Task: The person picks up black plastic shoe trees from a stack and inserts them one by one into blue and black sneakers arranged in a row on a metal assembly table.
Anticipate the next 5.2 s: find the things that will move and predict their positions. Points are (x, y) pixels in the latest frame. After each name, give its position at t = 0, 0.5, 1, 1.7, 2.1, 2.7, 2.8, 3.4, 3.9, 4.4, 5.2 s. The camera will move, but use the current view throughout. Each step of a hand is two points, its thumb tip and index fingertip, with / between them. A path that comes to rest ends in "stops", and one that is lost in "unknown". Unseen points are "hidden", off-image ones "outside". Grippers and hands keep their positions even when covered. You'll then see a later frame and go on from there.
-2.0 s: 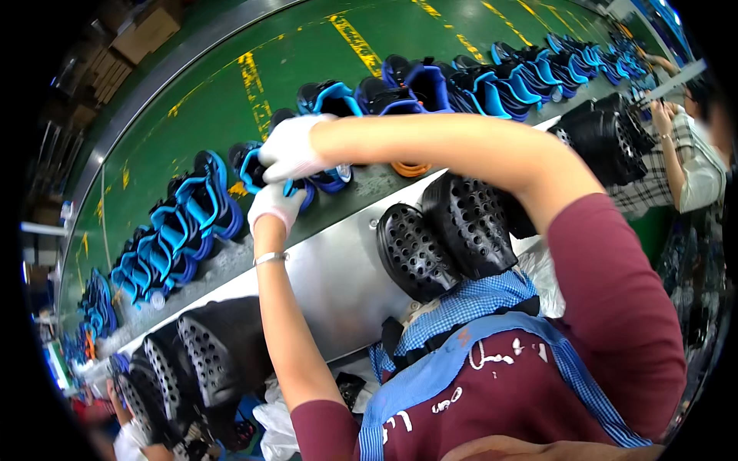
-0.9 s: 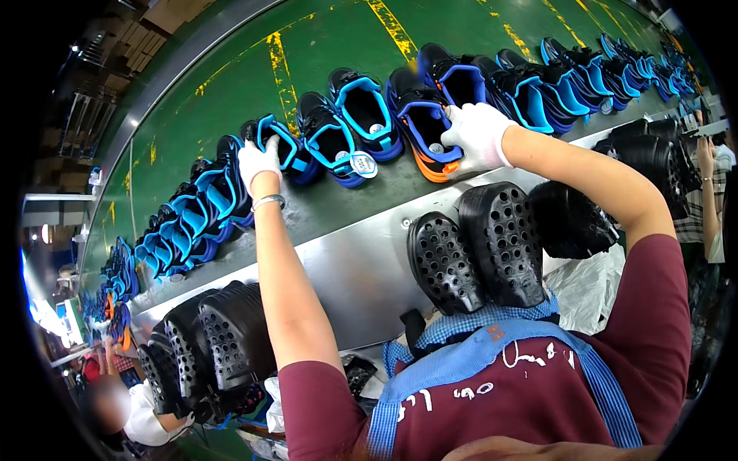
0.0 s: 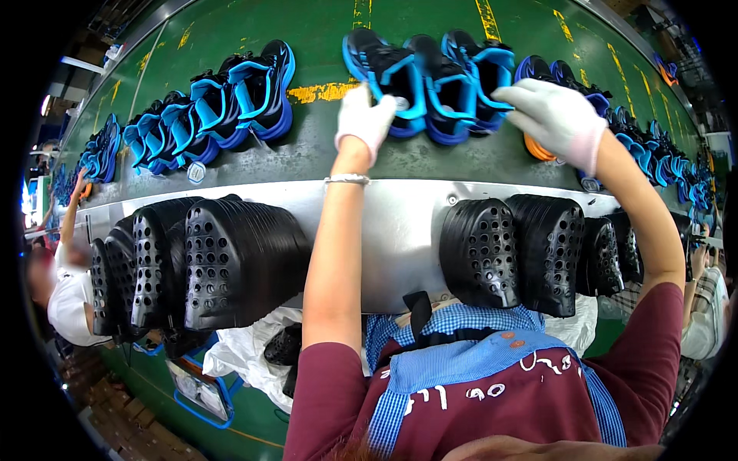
black sneaker with cyan lining: (386, 81) (407, 86) (378, 81) (387, 78) stops
black sneaker with cyan lining and round tag: (443, 90) (467, 124) (480, 98) (460, 99) (460, 99) (460, 99) (460, 99) (460, 99) (460, 99) (460, 99) (440, 87)
black perforated plastic shoe tree: (603, 254) (603, 254) (603, 254) (603, 254) (603, 254) (609, 255) (604, 253) (624, 259) (509, 167) (480, 139) hidden
left hand: (396, 103)/(382, 95) (424, 105)/(403, 94) (344, 85)/(334, 79) (463, 124)/(447, 88) (438, 62)/(423, 63) (432, 99)/(413, 76) (433, 112)/(420, 89) (468, 134)/(458, 115) (551, 150)/(548, 125) (457, 141)/(446, 128) (459, 140)/(452, 135)
right hand: (516, 113)/(505, 98) (456, 105)/(446, 97) (484, 122)/(483, 111) (645, 278)/(647, 270) (635, 285)/(637, 277) (616, 289)/(627, 269) (608, 290)/(620, 269) (623, 303)/(641, 284) (567, 233)/(571, 182) (522, 164)/(537, 154) (470, 127)/(460, 114)

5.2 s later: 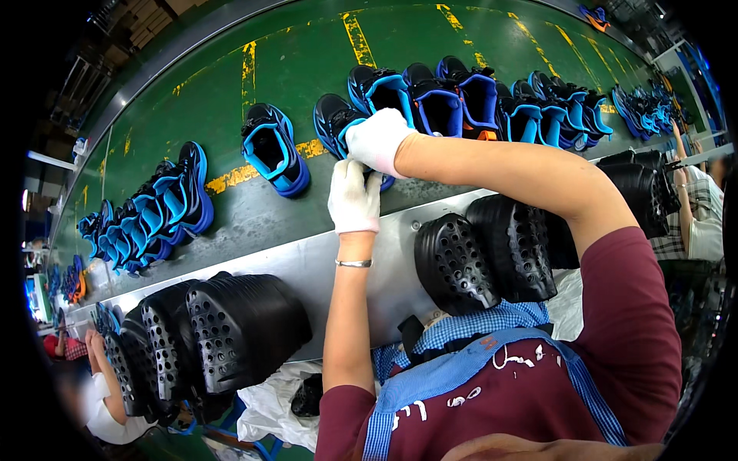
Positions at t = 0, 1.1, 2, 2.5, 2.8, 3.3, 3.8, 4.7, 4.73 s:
black sneaker with cyan lining and round tag: (343, 130) (342, 134) (337, 143) (332, 144) (326, 143) (301, 144) stops
black sneaker with cyan lining: (381, 93) (381, 93) (363, 107) (376, 119) (378, 113) (358, 112) stops
black perforated plastic shoe tree: hidden hidden hidden hidden hidden (599, 193) (598, 195) (428, 174) (422, 172)
left hand: (373, 172)/(364, 169) (380, 177)/(358, 175) (327, 143)/(313, 135) (336, 140)/(316, 135) (326, 139)/(307, 143) (294, 179)/(272, 162) (354, 185)/(342, 163) (455, 188)/(450, 145) (446, 184)/(445, 147)
right hand: (379, 157)/(368, 147) (347, 143)/(354, 134) (383, 145)/(390, 139) (400, 154)/(414, 149) (422, 148)/(426, 137) (620, 208)/(622, 199) (607, 220)/(619, 209) (509, 214)/(507, 173) (502, 210)/(501, 171)

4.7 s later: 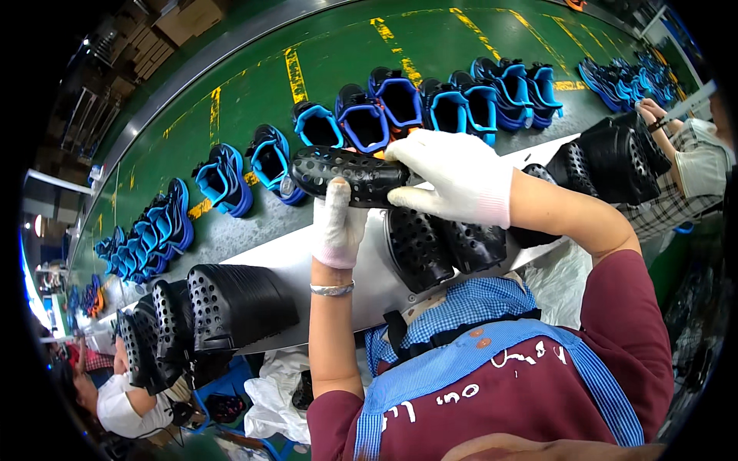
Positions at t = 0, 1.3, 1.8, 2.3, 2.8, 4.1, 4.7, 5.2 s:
black sneaker with cyan lining: (317, 126) (317, 126) (317, 126) (317, 126) (306, 140) (302, 146) (271, 160) (271, 160)
blue and orange sneaker with round tag: (361, 118) (361, 118) (361, 118) (361, 118) (361, 118) (361, 118) (340, 136) (376, 143)
blue and orange sneaker: (397, 98) (397, 98) (397, 98) (397, 98) (397, 98) (397, 98) (373, 116) (421, 119)
black perforated plastic shoe tree: (348, 176) (317, 124) (310, 188) (317, 152) hidden hidden hidden hidden
left hand: (338, 182)/(351, 150) (278, 167)/(312, 157) (285, 179)/(297, 166) (326, 172)/(317, 164) (326, 163)/(318, 158) (331, 170)/(317, 171) (364, 165)/(351, 157) (370, 122)/(358, 106)
right hand: (401, 197)/(398, 161) (340, 102)/(317, 93) (345, 203)/(345, 171) (339, 160)/(361, 143) (311, 145)/(311, 139) (306, 147)/(299, 138) (391, 151)/(401, 139) (454, 145)/(454, 134)

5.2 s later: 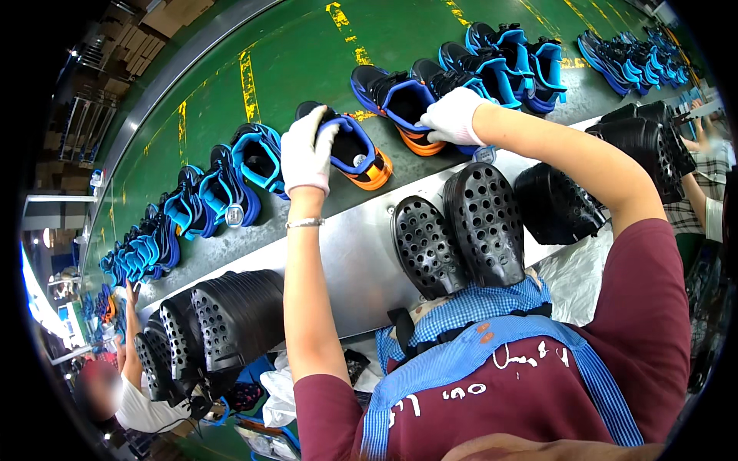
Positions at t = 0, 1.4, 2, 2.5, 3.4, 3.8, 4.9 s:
blue and orange sneaker with round tag: (346, 145) (325, 141) (318, 144) (310, 148) (310, 148) (296, 148) (290, 149)
blue and orange sneaker: (398, 107) (348, 126) stops
black perforated plastic shoe tree: hidden (556, 190) (556, 190) (466, 181) (344, 180) (350, 164) hidden
left hand: (335, 126)/(322, 108) (359, 177)/(332, 155) (359, 191)/(339, 175) (411, 179)/(422, 128) (300, 187)/(318, 173) (339, 172)/(331, 164) (339, 174)/(327, 170)
right hand: (435, 138)/(435, 124) (578, 221)/(578, 191) (589, 220)/(591, 195) (523, 240)/(527, 182) (377, 198)/(382, 171) (367, 165)/(384, 141) (294, 136)/(293, 131)

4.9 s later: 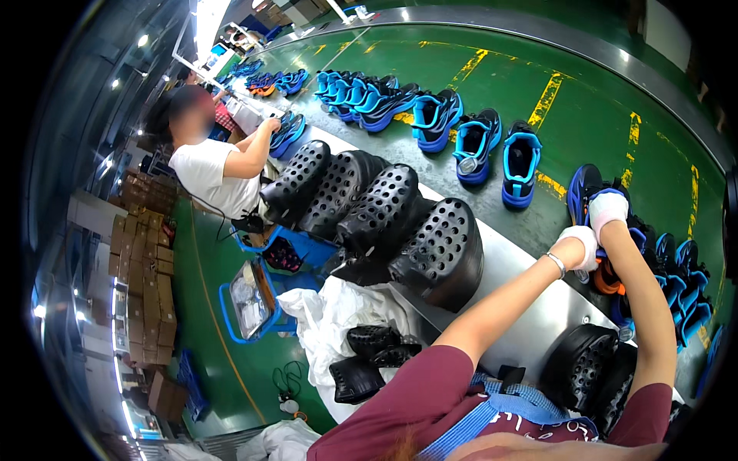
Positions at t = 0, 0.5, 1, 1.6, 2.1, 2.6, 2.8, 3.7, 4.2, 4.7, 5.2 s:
blue and orange sneaker with round tag: (586, 207) (585, 207) (582, 205) (584, 207) (586, 210) (583, 211) (580, 212) (589, 230) stops
blue and orange sneaker: (615, 242) (615, 242) (615, 242) (615, 242) (617, 238) (628, 233) (648, 263) (647, 259) (641, 258) (639, 254) (636, 254)
left hand: (594, 265)/(587, 251) (592, 263)/(588, 252) (589, 260)/(585, 251) (588, 258)/(583, 244) (587, 259)/(575, 244) (582, 253)/(571, 242) (578, 250)/(571, 237) (634, 331)/(631, 305) (632, 319)/(627, 302) (630, 316)/(627, 299) (628, 310)/(625, 292)
right hand: (598, 206)/(598, 200) (600, 210)/(595, 192) (591, 213)/(598, 205) (596, 221)/(607, 224) (608, 293)/(620, 273) (628, 286)/(641, 278) (643, 313)/(656, 303) unknown

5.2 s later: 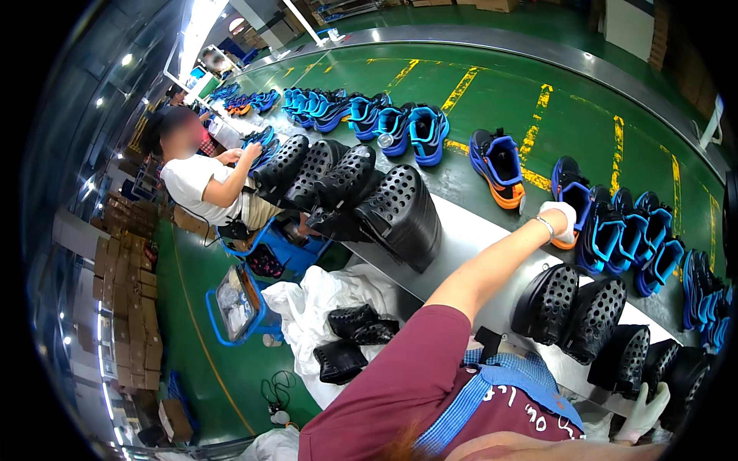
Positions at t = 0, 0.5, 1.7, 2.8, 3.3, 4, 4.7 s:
blue and orange sneaker: (570, 201) (570, 203) hidden (532, 176) (523, 171) stops
black perforated plastic shoe tree: (661, 364) (661, 364) (638, 266) (536, 180) hidden hidden hidden
left hand: (569, 241)/(564, 229) (566, 241)/(561, 232) (576, 206)/(598, 203) (541, 214)/(537, 206) (534, 212)/(533, 209) (529, 214)/(530, 210) (529, 211)/(525, 209)
right hand: (649, 388)/(663, 383) (644, 393)/(659, 389) (589, 263)/(605, 250) (550, 180)/(564, 192) (524, 181)/(531, 181) (523, 174)/(531, 173) (533, 178)/(527, 163)

